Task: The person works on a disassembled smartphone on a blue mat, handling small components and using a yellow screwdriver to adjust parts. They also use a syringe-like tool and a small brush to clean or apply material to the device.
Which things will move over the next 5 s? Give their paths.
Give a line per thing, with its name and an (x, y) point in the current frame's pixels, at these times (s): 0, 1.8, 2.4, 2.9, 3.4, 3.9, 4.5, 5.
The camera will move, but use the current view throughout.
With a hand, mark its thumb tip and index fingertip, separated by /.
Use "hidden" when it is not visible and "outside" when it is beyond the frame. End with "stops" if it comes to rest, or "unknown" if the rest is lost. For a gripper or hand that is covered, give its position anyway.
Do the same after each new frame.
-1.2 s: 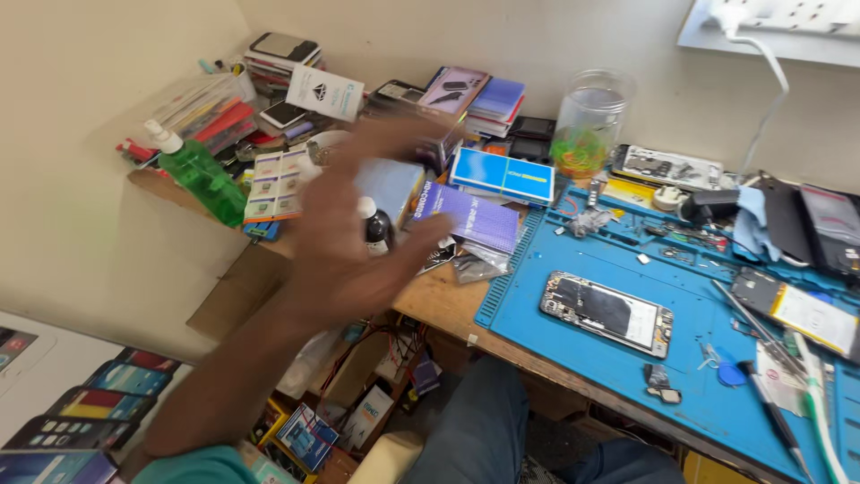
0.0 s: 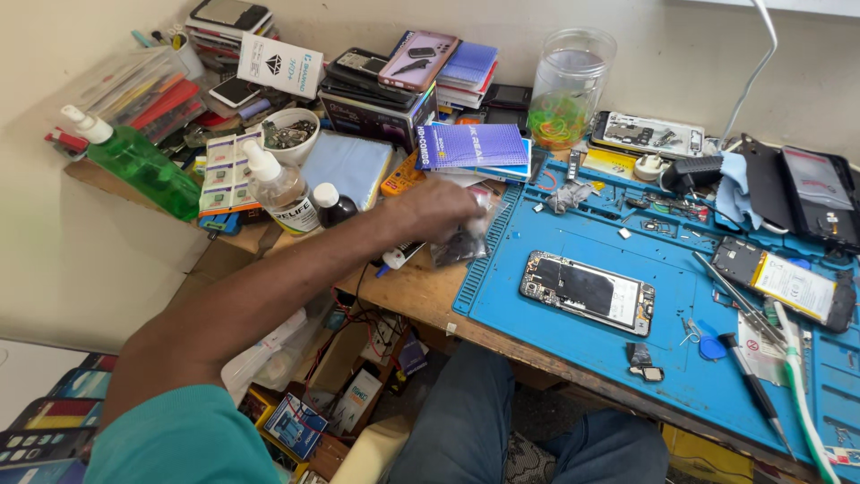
purple screen protector packet: (472, 145) (465, 167) (473, 175) stops
small wire spool: hidden hidden hidden hidden hidden (618, 137) (635, 166) (590, 140)
clear plastic pouch with pink logo: (477, 204) (474, 226) stops
left hand: (458, 221)/(482, 215) (461, 191)/(491, 156) (687, 244)/(679, 236) (704, 218)/(689, 207) (663, 217)/(642, 212) (572, 127)/(577, 112) (627, 179)/(634, 153) (584, 151)/(590, 134)

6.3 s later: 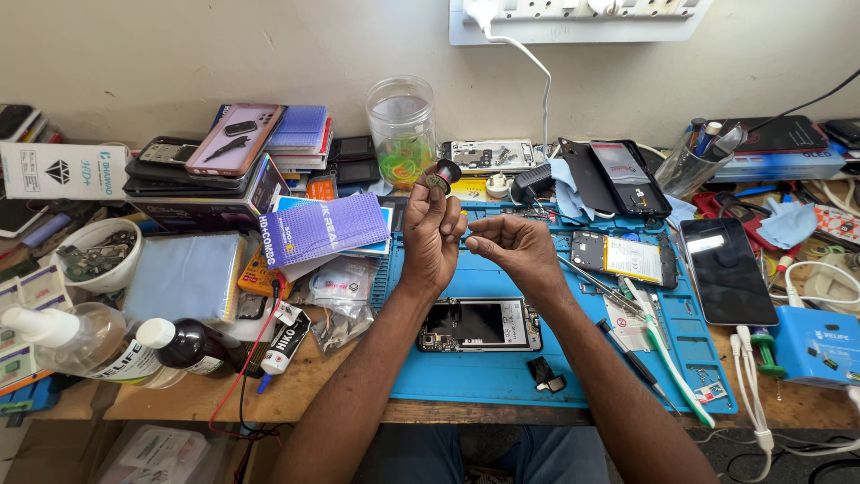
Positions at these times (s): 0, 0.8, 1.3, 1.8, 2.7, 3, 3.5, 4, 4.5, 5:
small wire spool: (441, 176) (455, 230) hidden hidden hidden hidden hidden hidden hidden hidden
left hand: (434, 189)/(443, 166) (494, 239)/(493, 221) (490, 230)/(486, 228) (491, 228)/(490, 226) (471, 358)/(467, 357) (477, 375)/(473, 374) (497, 389)/(491, 385) (506, 410)/(501, 407) (488, 415)/(484, 411) (524, 358)/(522, 352)
right hand: (472, 244)/(470, 230) (500, 234)/(504, 229) (505, 236)/(508, 231) (510, 234)/(510, 226) (519, 362)/(524, 324) (552, 393)/(555, 370) (506, 397)/(509, 380) (572, 401)/(572, 390) (767, 483)/(773, 482) outside

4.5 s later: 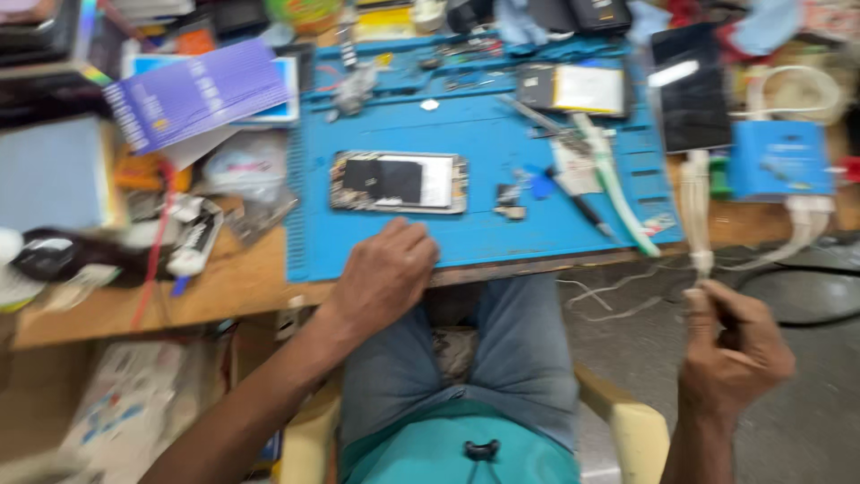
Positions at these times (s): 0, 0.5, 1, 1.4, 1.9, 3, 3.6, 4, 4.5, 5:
syringe with green plunger: (719, 177) (719, 177) (719, 177) (719, 177) (719, 177) hidden (705, 292) (634, 285) (546, 213) (516, 210)
black smartphone: (688, 87) (688, 87) (688, 87) (688, 87) (667, 79) (674, 68) stops
left hand: (421, 268)/(415, 264) (461, 208)/(458, 202) (467, 218)/(464, 212) (425, 271)/(419, 267) (417, 263)/(411, 259) (423, 266)/(417, 264) (431, 264)/(423, 267) (434, 262)/(425, 264) (435, 261)/(428, 262) (435, 257)/(428, 256)
right hand: (694, 290)/(700, 287) outside outside (796, 180)/(808, 156) (656, 109)/(716, 78) (712, 149)/(715, 136) (713, 251)/(701, 250) (616, 291)/(618, 262) (529, 217)/(625, 164) (506, 214)/(576, 177)

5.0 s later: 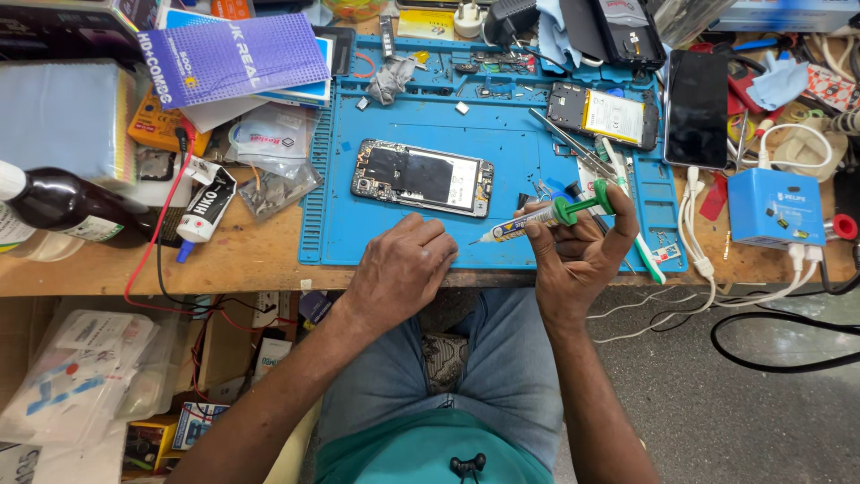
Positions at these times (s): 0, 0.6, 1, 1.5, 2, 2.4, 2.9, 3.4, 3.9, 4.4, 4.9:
syringe with green plunger: (544, 218) (545, 218) (551, 216) (575, 163) (553, 164) (558, 164) (540, 165) (544, 165) (563, 163) (633, 199) (585, 195)
left hand: (453, 256)/(446, 253) (453, 257)/(446, 255) (454, 257)/(447, 255) (443, 241)/(440, 238) (438, 229)/(434, 224) (438, 230)/(434, 226) (438, 233)/(434, 228) (437, 234)/(433, 229) (437, 234)/(433, 230) (432, 241)/(427, 237) (425, 248)/(421, 242)
right hand: (531, 222)/(608, 193) (531, 225)/(608, 191) (536, 222)/(615, 192) (563, 166)/(648, 138) (533, 170)/(606, 137) (537, 169)/(613, 140) (522, 174)/(591, 135) (524, 173)/(595, 140) (546, 163)/(632, 137) (627, 180)/(689, 117) (588, 198)/(617, 169)

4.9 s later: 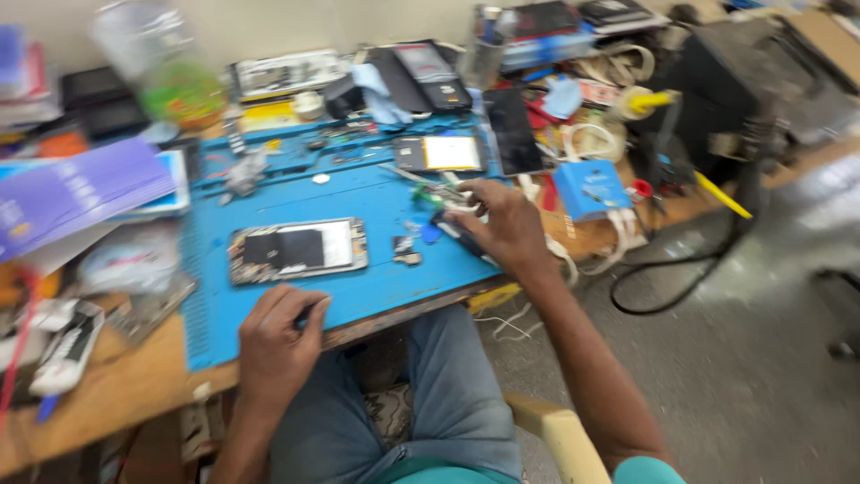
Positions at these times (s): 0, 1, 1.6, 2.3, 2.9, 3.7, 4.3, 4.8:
small wire spool: (301, 320) (326, 318) hidden hidden hidden (299, 324) hidden hidden
thin yellow-handled tool: (720, 195) hidden (510, 294) (519, 283) (510, 197) (581, 214) (524, 137) (532, 121)
left hand: (324, 302)/(318, 298) (350, 294)/(346, 292) (350, 306)/(344, 305) (335, 303)/(327, 302) (328, 308)/(324, 301) (320, 309)/(317, 304) (329, 293)/(324, 284) unknown
right hand: (448, 217)/(461, 188) (761, 290)/(748, 293) (489, 289)/(493, 274) (502, 276)/(504, 262) (493, 208)/(492, 161) (566, 216)/(568, 173) (491, 171)/(518, 108) (494, 157)/(537, 90)

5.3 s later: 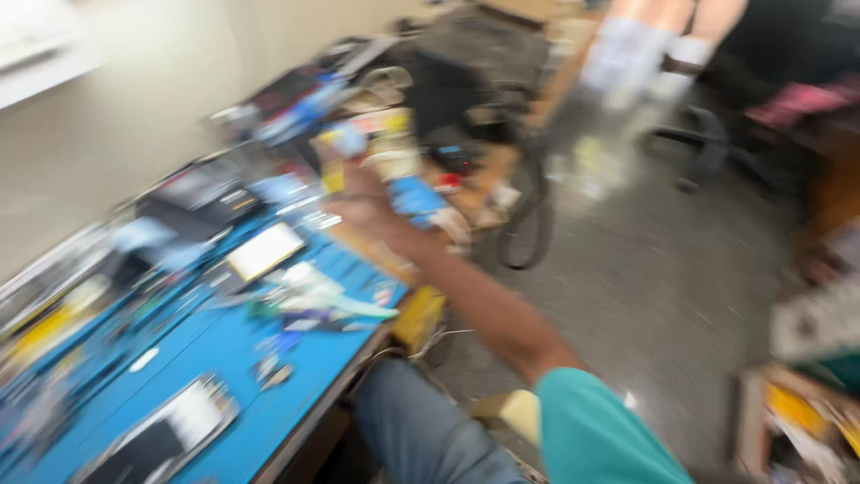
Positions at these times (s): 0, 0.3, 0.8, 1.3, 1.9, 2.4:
thin yellow-handled tool: (331, 171) (338, 160) (319, 185) (327, 286) (368, 234) (333, 191)
black smartphone: (308, 175) (311, 163) (294, 183) (298, 191) stops
right hand: (319, 205)/(316, 135) (325, 200)/(323, 132) (310, 219)/(305, 154) (323, 324)/(300, 258) (345, 254)/(334, 199) (324, 226)/(322, 156)

